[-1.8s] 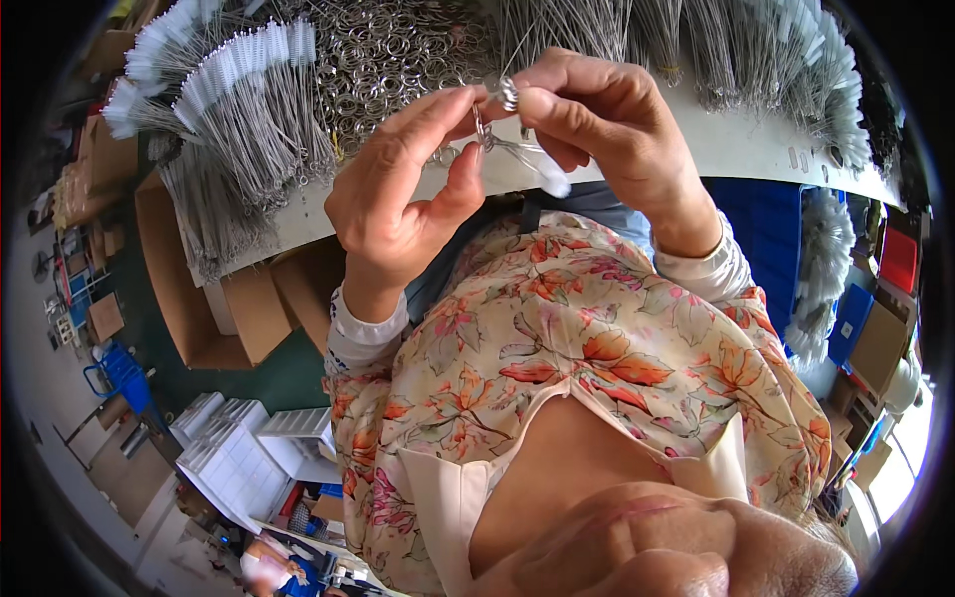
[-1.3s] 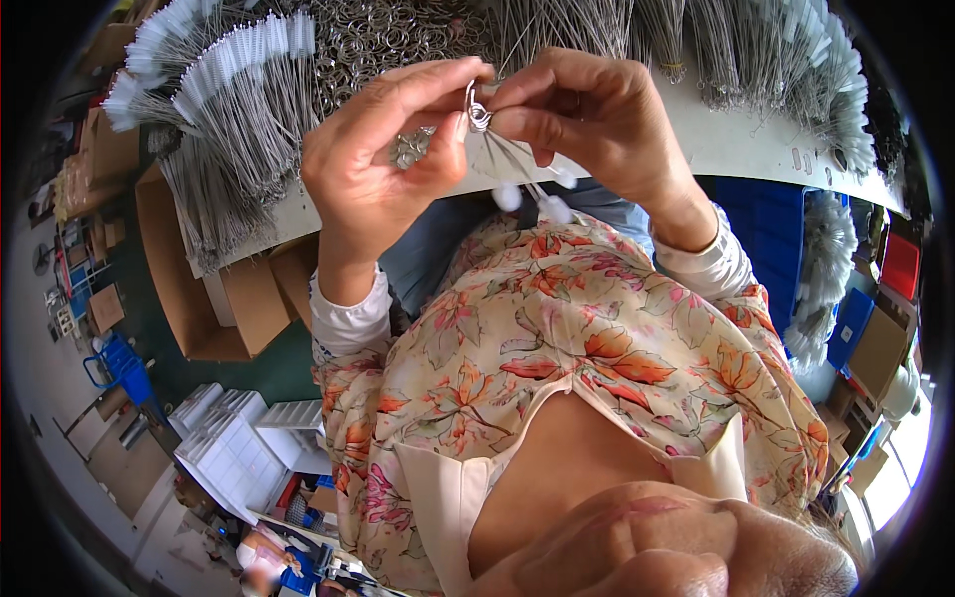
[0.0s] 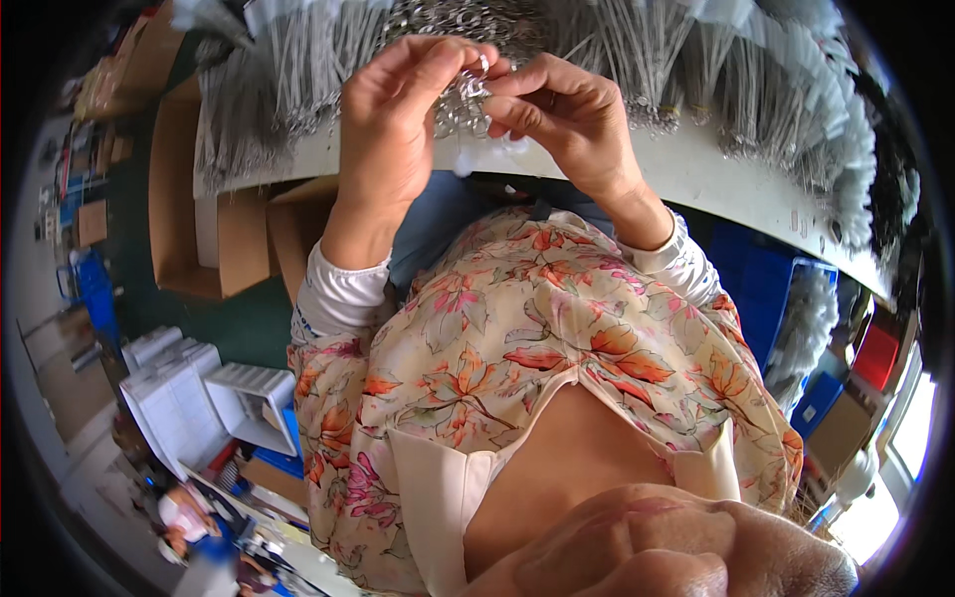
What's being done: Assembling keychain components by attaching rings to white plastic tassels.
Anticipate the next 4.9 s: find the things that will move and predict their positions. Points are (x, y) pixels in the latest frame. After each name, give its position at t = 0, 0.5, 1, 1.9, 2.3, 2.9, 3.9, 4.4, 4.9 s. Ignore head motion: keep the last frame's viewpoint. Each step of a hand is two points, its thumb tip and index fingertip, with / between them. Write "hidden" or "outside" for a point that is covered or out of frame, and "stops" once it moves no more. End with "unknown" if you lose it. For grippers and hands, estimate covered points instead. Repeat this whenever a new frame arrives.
bunch of white-tipped wire brushes: (472, 127) (314, 274) (336, 221) hidden hidden hidden hidden hidden hidden
silver metal ring: (475, 81) (311, 233) hidden hidden hidden hidden hidden hidden hidden
bunch of white-tipped wire brushes: hidden hidden hidden hidden hidden hidden (168, 122) (183, 177) (184, 195)
left hand: (451, 48)/(475, 52) (298, 225)/(307, 230) (367, 209)/(363, 201) outside unknown
right hand: (498, 112)/(494, 99) (492, 171)/(486, 167) (494, 183)/(488, 180) (646, 116)/(642, 108) (662, 65)/(658, 57) (781, 2)/outside unknown

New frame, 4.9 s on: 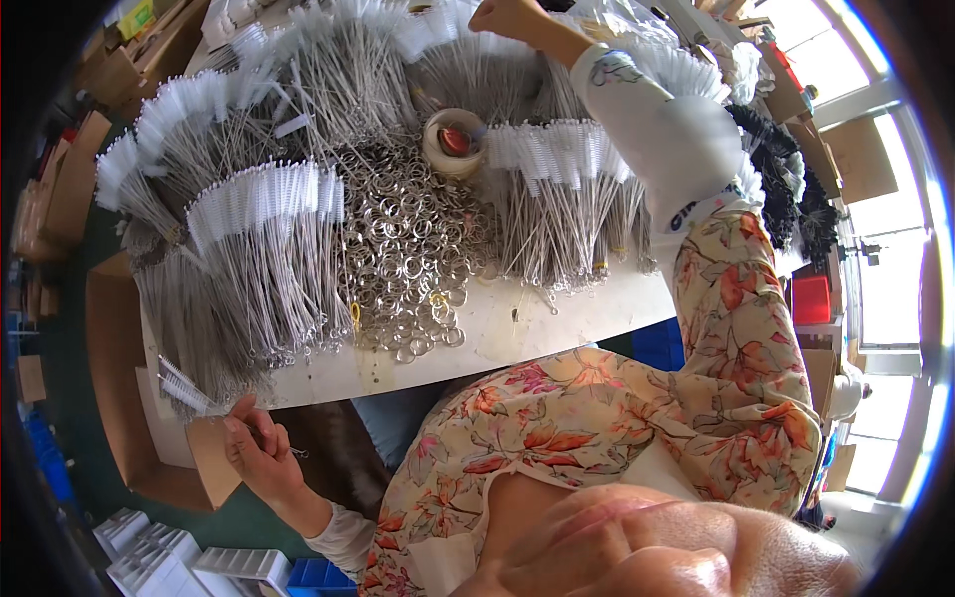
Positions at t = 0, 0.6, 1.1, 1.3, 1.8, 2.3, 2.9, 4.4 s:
bunch of white-tipped wire brushes: (206, 403) (218, 354) (383, 294) (505, 332) (599, 293) (562, 353) (511, 309) (529, 336)
silver metal ring: hidden hidden hidden hidden hidden hidden (435, 285) (491, 308)
left hand: (226, 415)/(247, 390) (251, 398)/(270, 377) (450, 265)/(446, 256) (515, 318)/(521, 305) (512, 370)/(508, 349) (545, 361)/(532, 354) (463, 305)/(465, 298) (508, 335)/(523, 312)
right hand: (491, 23)/(500, 19) outside (518, 234)/(482, 223) (532, 250)/(500, 263) (542, 339)/(551, 339) (570, 363)/(571, 370) (544, 325)/(533, 326) (541, 325)/(527, 324)

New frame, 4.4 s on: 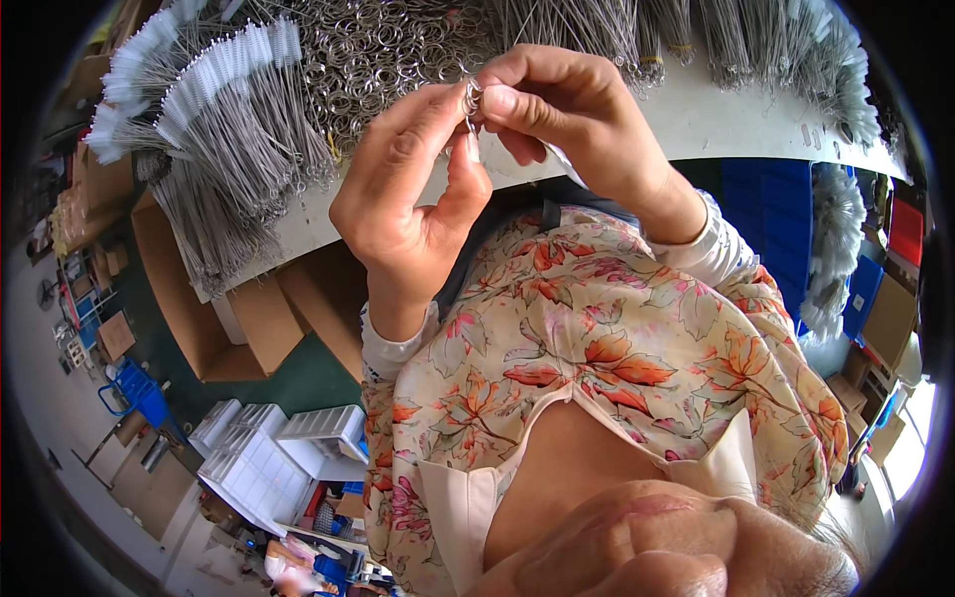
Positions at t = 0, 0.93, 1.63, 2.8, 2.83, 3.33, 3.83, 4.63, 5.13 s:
bunch of white-tipped wire brushes: (537, 142) (496, 125) (470, 147) (558, 135) stops
silver metal ring: (470, 107) (464, 111) (444, 132) (456, 176) (456, 176) (456, 176) (456, 176) (456, 176) hidden
bunch of white-tipped wire brushes: hidden hidden hidden (134, 188) (154, 188) hidden hidden (163, 249) (266, 208)
left hand: (457, 129)/(453, 87) (456, 140)/(457, 101) (428, 148)/(435, 108) (165, 198)/(169, 202) (176, 197)/(182, 206) (201, 213)/(205, 219) (197, 216)/(200, 220) (175, 264)/(187, 251) (383, 110)/(384, 64)
right hand: (488, 102)/(477, 107) (479, 118)/(469, 129) (469, 154)/(473, 155) outside outside outside (786, 29)/(790, 26) unknown

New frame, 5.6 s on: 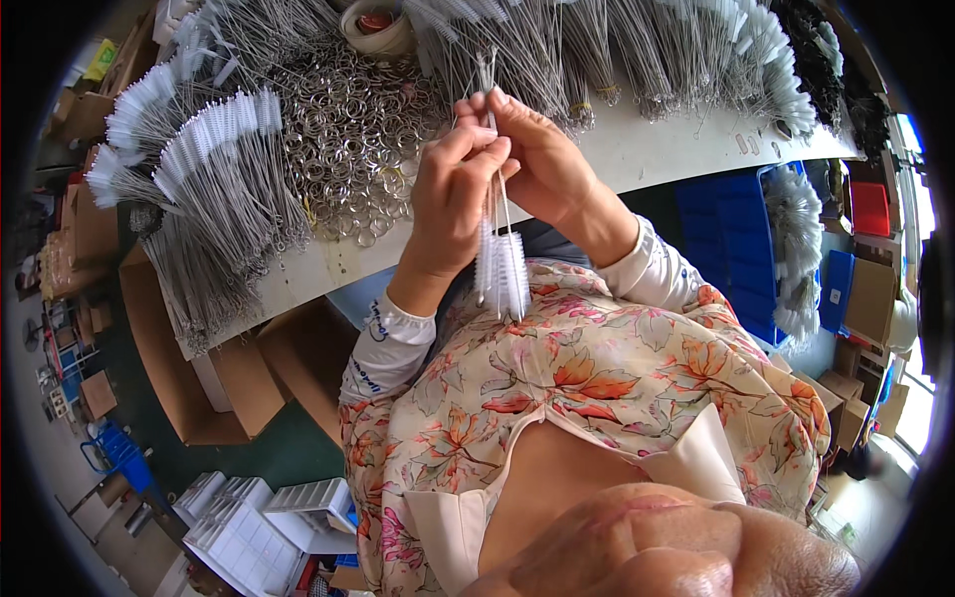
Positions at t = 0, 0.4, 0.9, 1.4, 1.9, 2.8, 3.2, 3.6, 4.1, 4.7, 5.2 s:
bunch of white-tipped wire brushes: (502, 186) (502, 186) (502, 186) (502, 186) (506, 197) (467, 232) (473, 234) (420, 243) (401, 255) (315, 386) (343, 343)
silver metal ring: hidden hidden hidden hidden (417, 231) (410, 206) (415, 213) (410, 210) (387, 225) (289, 358) hidden
bunch of white-tipped wire brushes: (497, 201) (475, 183) (525, 230) (584, 211) (517, 201) (466, 225) (470, 225) (454, 212) (412, 254) (318, 391) (342, 343)
left hand: (505, 157)/(504, 140) (524, 281)/(431, 91) (506, 260)/(456, 151) (478, 254)/(460, 229) (415, 234)/(414, 236) (403, 212)/(393, 176) (411, 197)/(414, 176) (397, 205)/(403, 198) (379, 215)/(389, 208) (282, 347)/(295, 346) (350, 303)/(346, 303)
right hand: (505, 94)/(473, 103) (462, 184)/(451, 190) (472, 216)/(470, 228) (559, 217)/(555, 221) (456, 241)/(452, 238) (434, 203)/(428, 203) (444, 205)/(438, 198) (441, 209)/(432, 204) (419, 224)/(415, 222) (424, 243)/(423, 245) (450, 239)/(450, 240)

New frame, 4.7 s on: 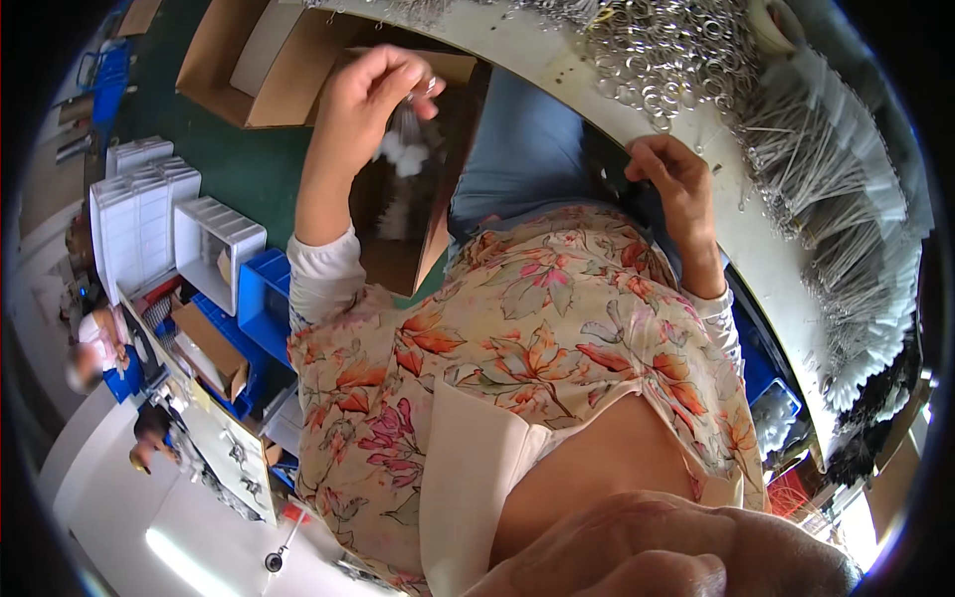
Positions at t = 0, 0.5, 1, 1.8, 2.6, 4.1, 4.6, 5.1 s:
left hand: (426, 70)/(435, 82) (451, 105)/(446, 102) (313, 48)/(318, 43) unknown
right hand: (639, 150)/(630, 148) (649, 170)/(641, 168) (625, 173)/(619, 171) (708, 207)/(697, 205) unknown

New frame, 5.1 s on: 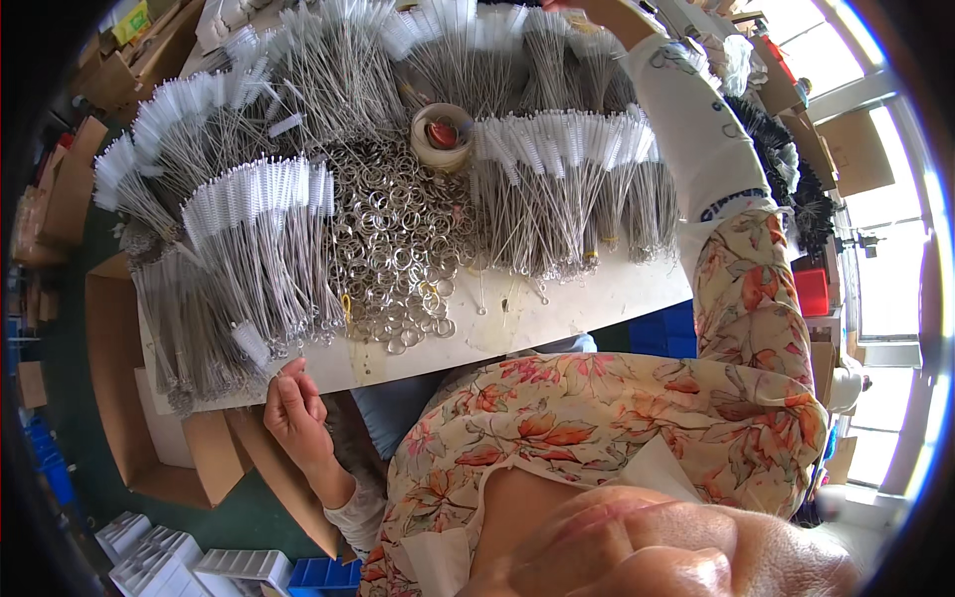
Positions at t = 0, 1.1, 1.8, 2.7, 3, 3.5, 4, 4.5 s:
bunch of white-tipped wire brushes: (266, 363) (398, 223) (579, 306) (618, 303) (548, 286) (582, 308) (527, 306) (513, 314)
silver metal ring: hidden hidden hidden hidden (465, 252) (498, 310) (505, 300) (501, 310)
left hand: (286, 371)/(306, 357) (477, 234)/(468, 208) (537, 327)/(551, 311) (441, 230)/(436, 226) (457, 250)/(459, 251) (492, 317)/(493, 285) (495, 306)/(498, 282) (489, 311)/(502, 286)
right hand: outside (480, 240)/(447, 219) (583, 261)/(566, 273) (556, 315)/(557, 309) (544, 286)/(532, 283) (514, 341)/(511, 333) (533, 300)/(513, 304) (519, 308)/(508, 314)

